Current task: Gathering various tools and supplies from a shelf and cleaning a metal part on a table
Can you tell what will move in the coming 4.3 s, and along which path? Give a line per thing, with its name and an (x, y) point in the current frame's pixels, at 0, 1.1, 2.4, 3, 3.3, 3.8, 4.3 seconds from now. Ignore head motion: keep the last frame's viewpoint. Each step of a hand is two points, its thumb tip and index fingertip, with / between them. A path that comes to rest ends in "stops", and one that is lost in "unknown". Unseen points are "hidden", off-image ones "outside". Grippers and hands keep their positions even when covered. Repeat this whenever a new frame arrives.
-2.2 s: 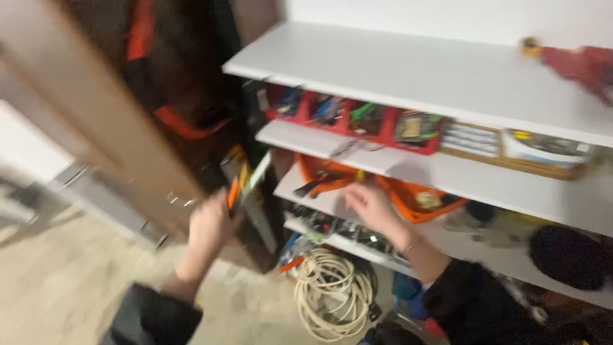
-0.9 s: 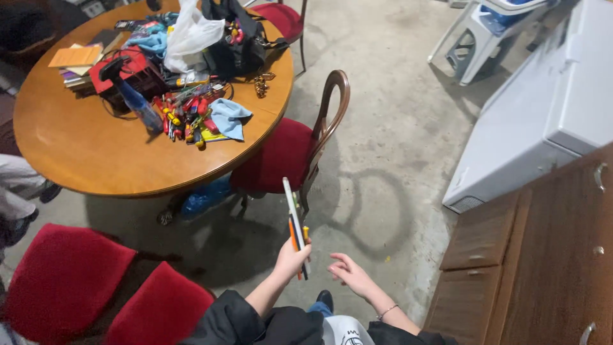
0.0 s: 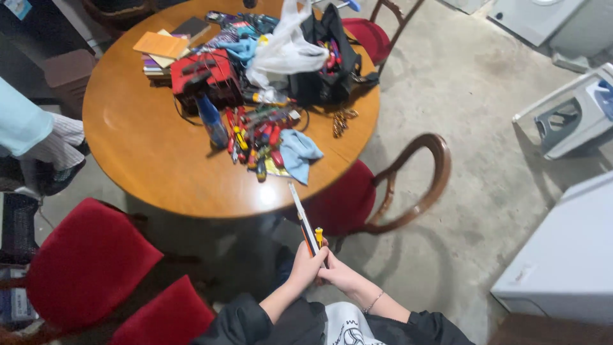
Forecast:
bunch of white, orange and black pens: (306, 224) (248, 112) hidden hidden hidden hidden hidden
left hand: (324, 250)/(326, 244) (247, 133)/(238, 115) outside outside outside unknown
right hand: (317, 276)/(311, 244) (308, 171)/(309, 171) outside outside outside unknown

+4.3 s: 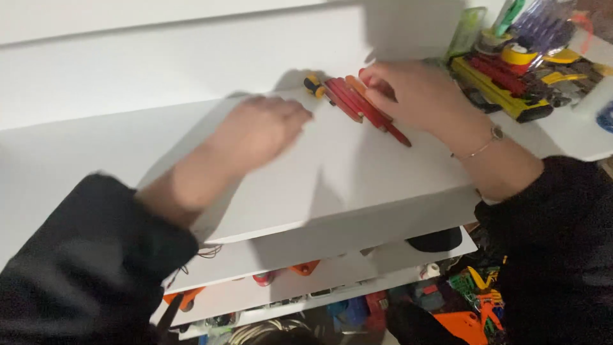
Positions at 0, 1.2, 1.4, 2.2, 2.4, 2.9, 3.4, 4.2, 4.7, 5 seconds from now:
bunch of red carpenter pencils: (358, 103) (362, 111) (361, 113) (342, 121) (348, 122) (354, 117) (359, 112) (359, 118) stops
red-handled pliers: (375, 84) (375, 84) (375, 84) (375, 84) (382, 83) (375, 98) (378, 93) (373, 107) (368, 103) (371, 101)
left hand: (297, 126)/(304, 120) (331, 99)/(362, 85) (332, 103)/(364, 91) (318, 107)/(327, 106) (316, 107)/(326, 109) (333, 104)/(330, 103) (338, 99)/(357, 74) (329, 119)/(344, 106) (332, 130)/(333, 108) (329, 124)/(335, 107)
right hand: (371, 91)/(368, 86) (395, 57)/(396, 50) (393, 60)/(392, 53) (393, 69)/(399, 62) (383, 97)/(401, 92) (378, 116)/(366, 104) (368, 104)/(369, 72) (414, 52)/(416, 39) (413, 55)/(416, 42) (416, 50)/(419, 39)

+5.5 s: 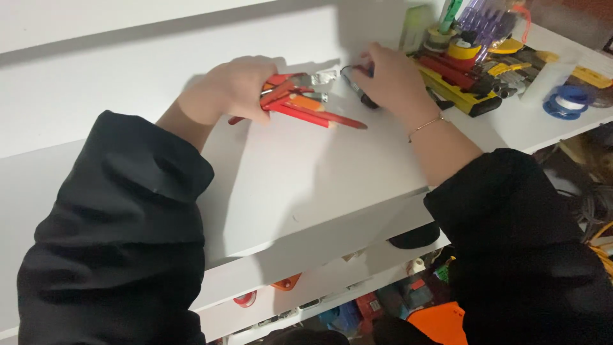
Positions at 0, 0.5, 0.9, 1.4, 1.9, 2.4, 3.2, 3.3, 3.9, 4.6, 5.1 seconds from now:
bunch of red carpenter pencils: (292, 104) (282, 95) (281, 97) (281, 100) (280, 100) (260, 132) hidden hidden hidden hidden hidden
red-handled pliers: (297, 81) (285, 69) (283, 71) (282, 76) (281, 75) (250, 102) outside outside hidden hidden hidden
bunch of markers: (360, 84) (348, 84) (349, 84) (350, 82) (347, 88) (349, 87) outside outside hidden hidden hidden
left hand: (266, 117)/(265, 92) (250, 104)/(260, 78) (243, 103)/(255, 77) (243, 103)/(257, 75) (242, 104)/(253, 73) (223, 148)/(207, 108) outside outside unknown
right hand: (351, 72)/(364, 64) (339, 94)/(345, 75) (343, 97)/(351, 74) (349, 101)/(367, 93) (360, 108)/(369, 93) (361, 82)/(364, 95) outside outside unknown

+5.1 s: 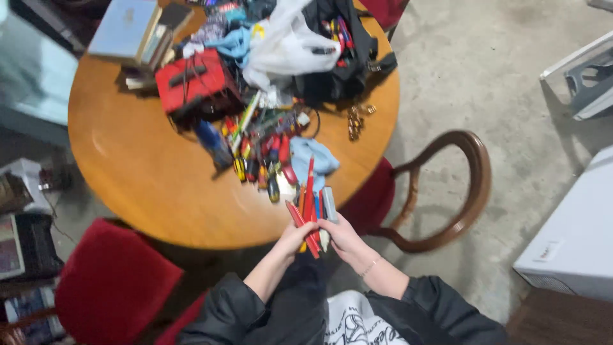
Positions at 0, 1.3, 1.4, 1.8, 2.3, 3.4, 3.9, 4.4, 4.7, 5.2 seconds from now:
bunch of red carpenter pencils: (306, 213) (265, 125) (265, 125) hidden hidden hidden hidden hidden hidden hidden
bunch of markers: (325, 211) (290, 124) (290, 124) hidden hidden hidden hidden hidden hidden hidden
left hand: (327, 220)/(316, 217) (347, 223)/(357, 200) (368, 251)/(385, 228) outside outside outside outside unknown
right hand: (305, 223)/(315, 215) (367, 216)/(393, 198) (400, 254)/(432, 242) outside outside outside unknown

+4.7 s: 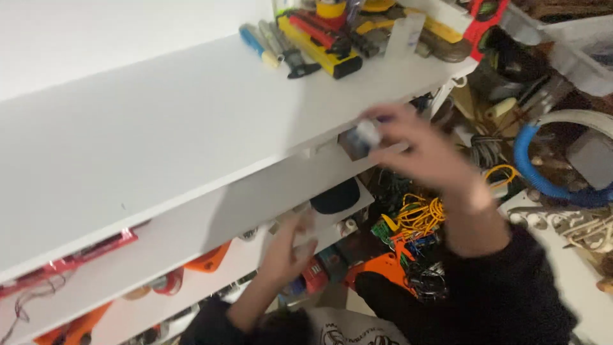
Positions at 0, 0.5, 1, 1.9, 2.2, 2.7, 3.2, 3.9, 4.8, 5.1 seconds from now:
blue spool of white tape: (366, 134) (315, 213) (274, 226) (268, 241) (259, 249) (266, 256) (291, 270) outside hidden hidden
yellow spirit level: (318, 48) (318, 48) (318, 48) (318, 48) (301, 40) (327, 67) (357, 93) outside hidden hidden
red utility knives: (318, 31) (318, 31) (318, 31) (318, 31) (304, 25) (331, 48) (375, 87) hidden hidden hidden
left hand: (315, 241)/(308, 212) (325, 229)/(306, 190) (279, 231)/(274, 207) (274, 246)/(274, 227) (264, 253)/(264, 230) (272, 260)/(273, 240) (295, 272)/(298, 255) outside unknown
right hand: (369, 155)/(356, 140) (317, 227)/(313, 213) (329, 198)/(319, 182) (314, 70)/(314, 33) (315, 60)/(317, 26) (343, 92)/(345, 53) (384, 127)/(392, 90) outside unknown

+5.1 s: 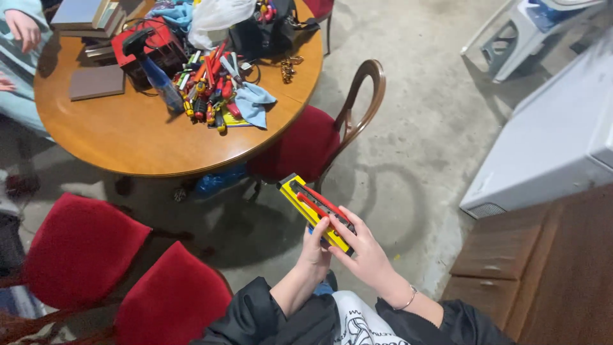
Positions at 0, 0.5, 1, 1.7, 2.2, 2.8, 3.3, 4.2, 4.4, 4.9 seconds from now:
blue spool of white tape: (311, 230) (288, 173) (207, 90) (183, 58) (171, 57) hidden hidden hidden hidden hidden
yellow spirit level: (314, 215) (298, 169) (217, 94) (195, 56) (188, 52) hidden hidden hidden hidden hidden
red utility knives: (323, 207) (301, 154) (244, 96) (216, 51) (218, 47) hidden hidden hidden hidden hidden
left hand: (328, 219)/(330, 213) (305, 174)/(303, 171) (234, 102)/(220, 101) (202, 70)/(180, 61) (234, 79)/(227, 63) (370, 209)/(388, 200) outside outside outside unknown
right hand: (333, 247)/(330, 217) (316, 179)/(313, 172) (261, 110)/(264, 106) (227, 82)/(228, 74) (273, 103)/(272, 98) (390, 234)/(388, 229) outside outside outside outside

